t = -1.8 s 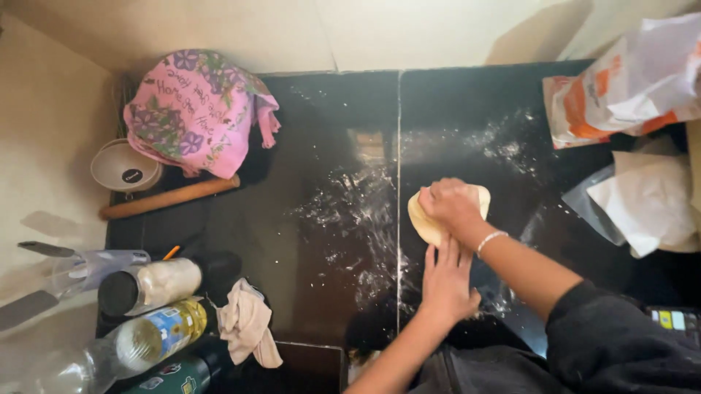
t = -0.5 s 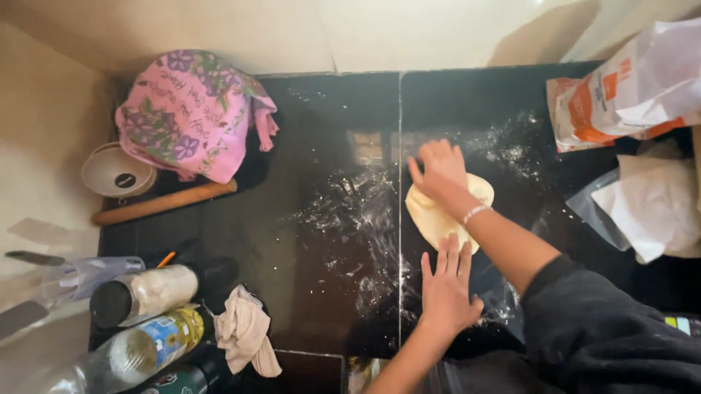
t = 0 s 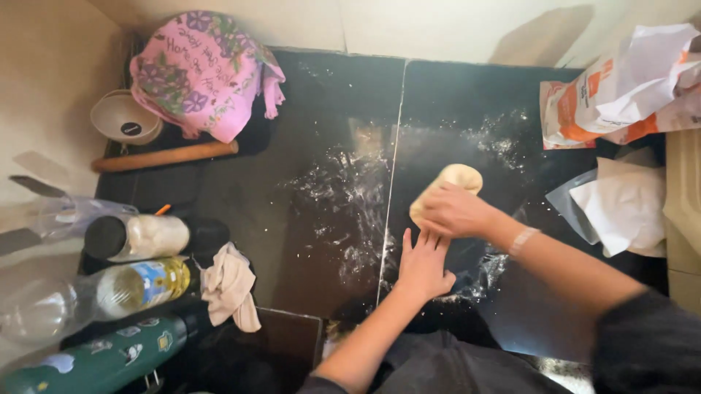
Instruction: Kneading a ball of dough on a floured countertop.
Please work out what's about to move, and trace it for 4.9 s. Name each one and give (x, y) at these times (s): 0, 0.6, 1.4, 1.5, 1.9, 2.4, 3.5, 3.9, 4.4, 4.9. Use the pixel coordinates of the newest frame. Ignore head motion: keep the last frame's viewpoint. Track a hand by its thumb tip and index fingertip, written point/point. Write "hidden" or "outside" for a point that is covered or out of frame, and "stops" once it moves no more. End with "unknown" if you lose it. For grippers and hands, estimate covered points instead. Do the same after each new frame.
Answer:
pale ball of dough: (447, 194) (438, 187) (446, 191) (443, 188) (456, 201) (462, 198) (440, 208) (431, 178) (455, 218) (452, 237)
left hand: (447, 272)/(446, 230) (455, 274)/(449, 223) (450, 275)/(451, 226) (449, 274)/(450, 223) (411, 246)/(409, 224) (455, 217)/(438, 211) (441, 219)/(446, 224) (406, 223)/(410, 217) (421, 190)/(417, 178) (441, 219)/(427, 212)
right hand: (425, 224)/(429, 218) (386, 159)/(398, 164) (404, 193)/(423, 197) (396, 171)/(414, 177) (427, 233)/(438, 230) (456, 151)/(459, 168) (424, 181)/(443, 178) (423, 137)/(434, 136) (428, 221)/(431, 193) (468, 229)/(468, 217)

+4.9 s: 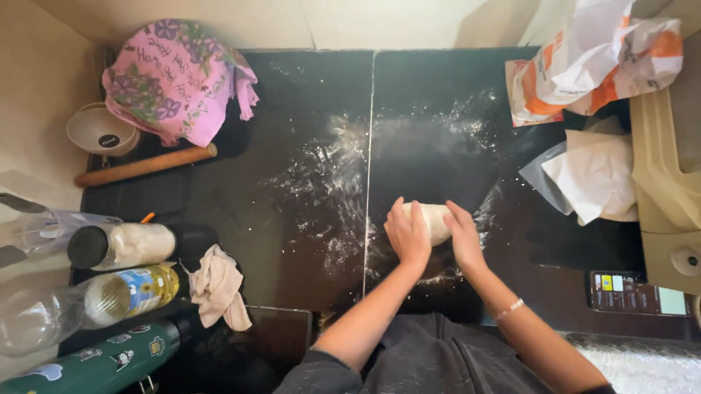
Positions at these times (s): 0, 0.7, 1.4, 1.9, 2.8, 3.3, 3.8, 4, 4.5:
pale ball of dough: (429, 223) (415, 206) (414, 182) (433, 218) (435, 207) (423, 190) (418, 223) (425, 228) (422, 198)
left hand: (417, 206)/(404, 199) (426, 213)/(417, 222) (406, 138)/(403, 150) (439, 209)/(432, 207) (433, 193)/(431, 187) (436, 156)/(426, 161) (435, 205)/(417, 195) (442, 219)/(424, 206) (444, 164)/(436, 156)
right hand: (445, 215)/(445, 203) (421, 215)/(416, 213) (421, 139)/(422, 151) (433, 206)/(439, 206) (446, 210)/(442, 198) (426, 213)/(440, 183) (421, 251)/(428, 245) (426, 248)/(433, 244) (434, 243)/(439, 218)

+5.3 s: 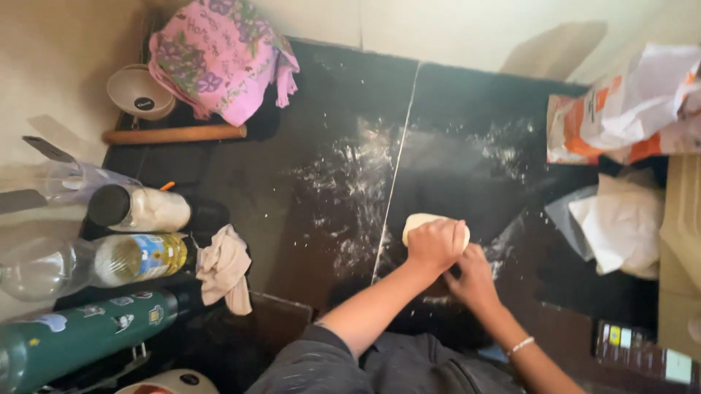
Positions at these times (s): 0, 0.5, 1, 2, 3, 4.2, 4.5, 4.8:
pale ball of dough: (435, 233) (452, 201) (444, 213) (432, 213) (423, 218) (442, 232) (436, 203) (444, 200)
left hand: (463, 225)/(451, 237) (479, 161)/(475, 165) (495, 198)/(477, 206) (457, 173)/(446, 172) (451, 210)/(441, 212) (475, 214)/(464, 216) (473, 177)/(465, 178) (492, 180)/(477, 186)
right hand: (446, 275)/(448, 262) (451, 257)/(451, 241) (457, 242)/(491, 216) (422, 252)/(437, 263) (467, 221)/(459, 225) (439, 270)/(436, 277) (463, 244)/(465, 243) (465, 229)/(476, 213)

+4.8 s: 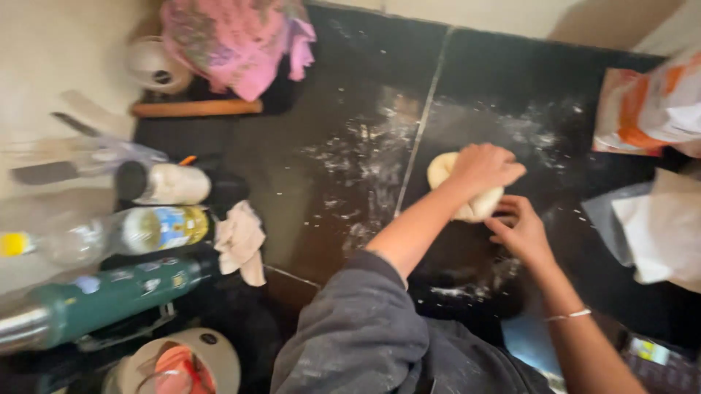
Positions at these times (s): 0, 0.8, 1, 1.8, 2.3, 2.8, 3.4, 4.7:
pale ball of dough: (464, 187) (423, 207) (411, 206) (368, 200) (374, 194) (366, 229) (358, 198) (362, 207)
left hand: (521, 170)/(504, 174) (423, 206)/(410, 196) (384, 207)/(392, 204) (351, 178)/(357, 181) (351, 161)/(359, 175) (353, 220)/(357, 215) (353, 174)/(352, 169) (358, 200)/(346, 175)
right hand: (485, 220)/(501, 202) (434, 232)/(426, 208) (396, 242)/(385, 209) (370, 178)/(374, 180) (383, 159)/(378, 168) (372, 214)/(362, 213) (372, 168)/(370, 174) (365, 205)/(358, 185)

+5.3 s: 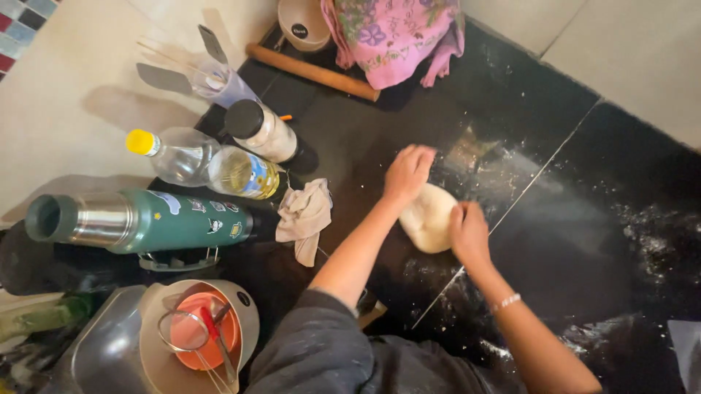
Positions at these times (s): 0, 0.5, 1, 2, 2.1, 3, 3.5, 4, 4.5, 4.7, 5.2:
pale ball of dough: (430, 218) (445, 235) (443, 248) (452, 252) (452, 258) (427, 228) (448, 265) (438, 220) (433, 240) (431, 251) (433, 260)
left hand: (432, 153)/(434, 156) (457, 193)/(447, 206) (443, 232)/(442, 202) (460, 234)/(451, 213) (456, 252)/(454, 227) (433, 174)/(417, 187) (447, 257)/(446, 231) (438, 184)/(433, 161) (443, 185)/(431, 201) (434, 206)/(428, 210) (432, 241)/(430, 213)
right hand: (456, 208)/(457, 210) (450, 209)/(447, 207) (446, 237)/(447, 218) (463, 237)/(458, 228) (459, 255)/(454, 238) (454, 222)/(461, 220) (449, 257)/(445, 243) (455, 190)/(454, 198) (459, 218)/(460, 226) (444, 216)/(437, 212) (442, 244)/(436, 236)

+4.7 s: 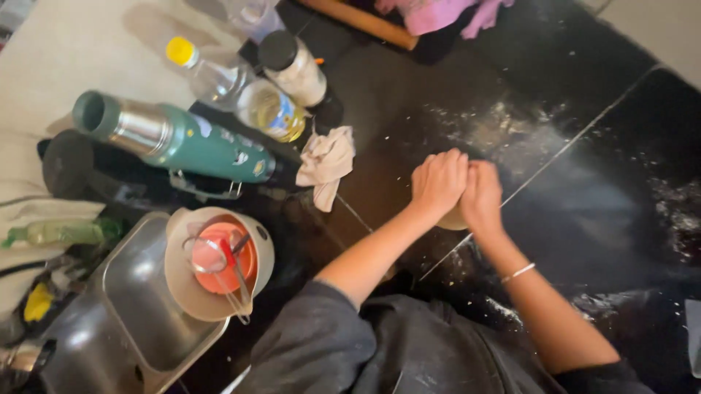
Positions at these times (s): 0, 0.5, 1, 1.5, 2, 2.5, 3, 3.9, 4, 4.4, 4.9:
pale ball of dough: (453, 206) (455, 214) (454, 183) (446, 207) (442, 213) (452, 186) (456, 200) (464, 183) (466, 181) (462, 192) (467, 175)
left hand: (464, 159)/(457, 164) (457, 194)/(459, 165) (438, 136)/(437, 157) (476, 174)/(456, 156) (480, 216)/(484, 176) (487, 184)/(501, 150) (469, 147)/(457, 171) (450, 121)/(452, 136) (445, 131)/(445, 148) (487, 160)/(477, 175) (515, 134)/(492, 142)
right hand: (473, 170)/(466, 166) (467, 199)/(462, 192) (492, 172)/(483, 173) (481, 177)/(472, 176) (497, 192)/(489, 181) (474, 197)/(486, 186) (458, 225)/(470, 232) (469, 225)/(480, 217) (469, 220)/(478, 217) (445, 238)/(454, 229) (492, 208)/(529, 175)

